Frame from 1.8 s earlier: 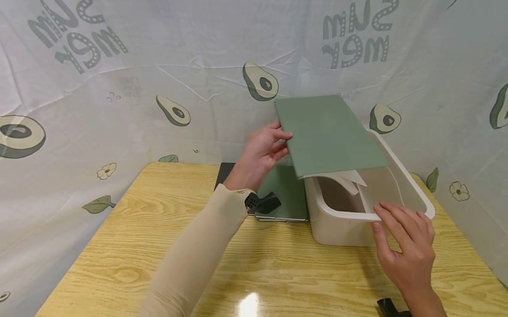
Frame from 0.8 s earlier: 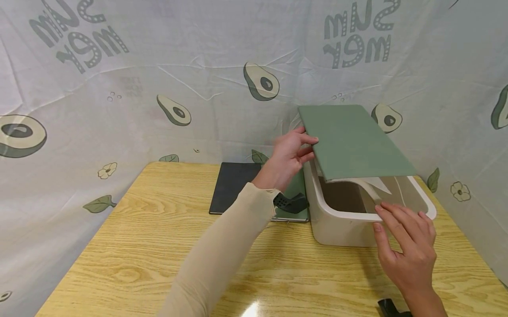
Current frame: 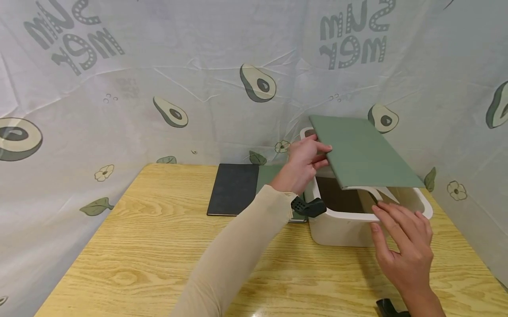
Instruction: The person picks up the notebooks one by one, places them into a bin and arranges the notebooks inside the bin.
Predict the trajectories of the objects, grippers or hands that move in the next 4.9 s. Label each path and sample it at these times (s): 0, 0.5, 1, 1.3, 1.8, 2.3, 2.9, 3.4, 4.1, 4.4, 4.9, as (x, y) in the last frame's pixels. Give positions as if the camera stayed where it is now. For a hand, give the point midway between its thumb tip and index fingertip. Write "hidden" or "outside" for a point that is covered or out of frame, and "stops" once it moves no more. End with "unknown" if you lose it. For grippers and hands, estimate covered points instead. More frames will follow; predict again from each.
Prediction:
large green notebook: (363, 151) (362, 157) (365, 160) (363, 160) (347, 164) (336, 180) (330, 191) (340, 191) stops
left hand: (319, 141) (322, 144) (323, 150) (319, 149) (313, 147) (323, 146) (339, 134) (336, 133) (337, 115) (353, 132) (336, 161)

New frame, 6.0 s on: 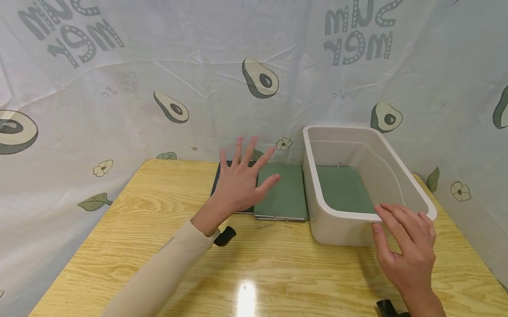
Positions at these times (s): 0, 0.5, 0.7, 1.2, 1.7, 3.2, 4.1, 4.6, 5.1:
black notebook: (219, 176) (219, 176) (219, 176) (219, 176) (219, 176) (219, 176) (219, 176) (219, 176) (234, 185)
left hand: (270, 162) (241, 166) unknown

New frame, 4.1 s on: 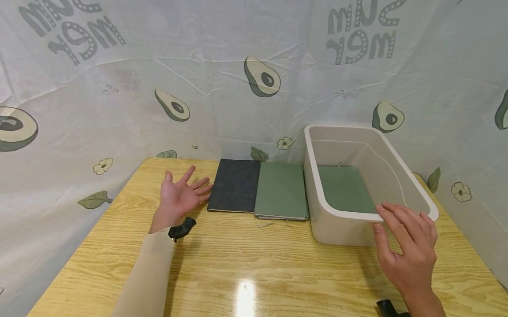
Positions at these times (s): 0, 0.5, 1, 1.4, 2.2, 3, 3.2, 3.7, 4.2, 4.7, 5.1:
black notebook: (236, 185) (236, 185) (236, 184) (236, 184) (234, 183) (231, 163) (234, 157) (243, 143) (245, 129) (246, 122) (254, 122)
left hand: (177, 169) (182, 167) (204, 177) (210, 183) (208, 181) (202, 162) (203, 155) (207, 142) (206, 132) (207, 127) (214, 130)

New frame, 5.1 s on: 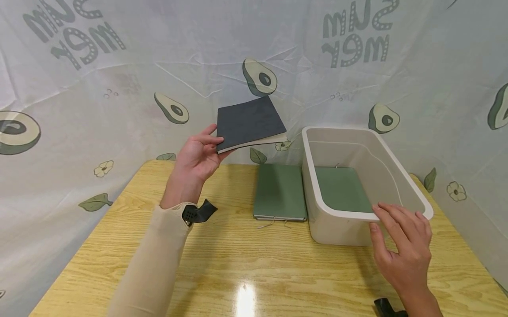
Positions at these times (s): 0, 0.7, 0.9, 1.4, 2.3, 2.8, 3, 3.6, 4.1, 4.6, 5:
black notebook: (250, 123) (280, 129) (294, 131) (324, 138) (358, 151) (366, 160) (365, 162) (363, 163) (360, 173) (339, 190) (339, 190)
left hand: (213, 132) (246, 135) (260, 136) (289, 140) (326, 148) (336, 154) (335, 155) (336, 157) (348, 146) (333, 125) (330, 126)

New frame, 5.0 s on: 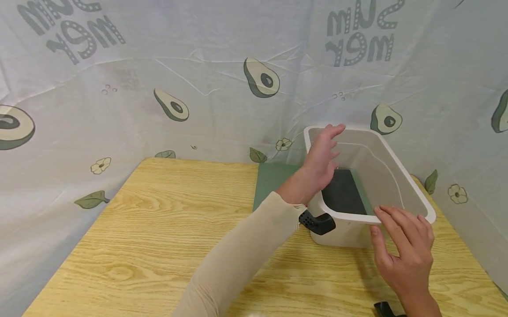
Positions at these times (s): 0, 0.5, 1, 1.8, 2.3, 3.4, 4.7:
left hand: (332, 126) (336, 143) (325, 165) (304, 163) (287, 175) unknown

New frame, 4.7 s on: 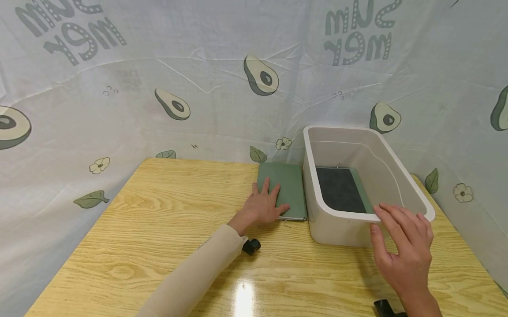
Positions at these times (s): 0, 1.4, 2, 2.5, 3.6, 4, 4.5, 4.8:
green notebook with ribbon bookmark: (283, 189) (284, 179) (287, 183) (287, 183) (279, 169) (275, 151) (282, 139) (287, 136)
left hand: (277, 193) (244, 171) (256, 181) (258, 183) (243, 172) (234, 159) (231, 146) (232, 143)

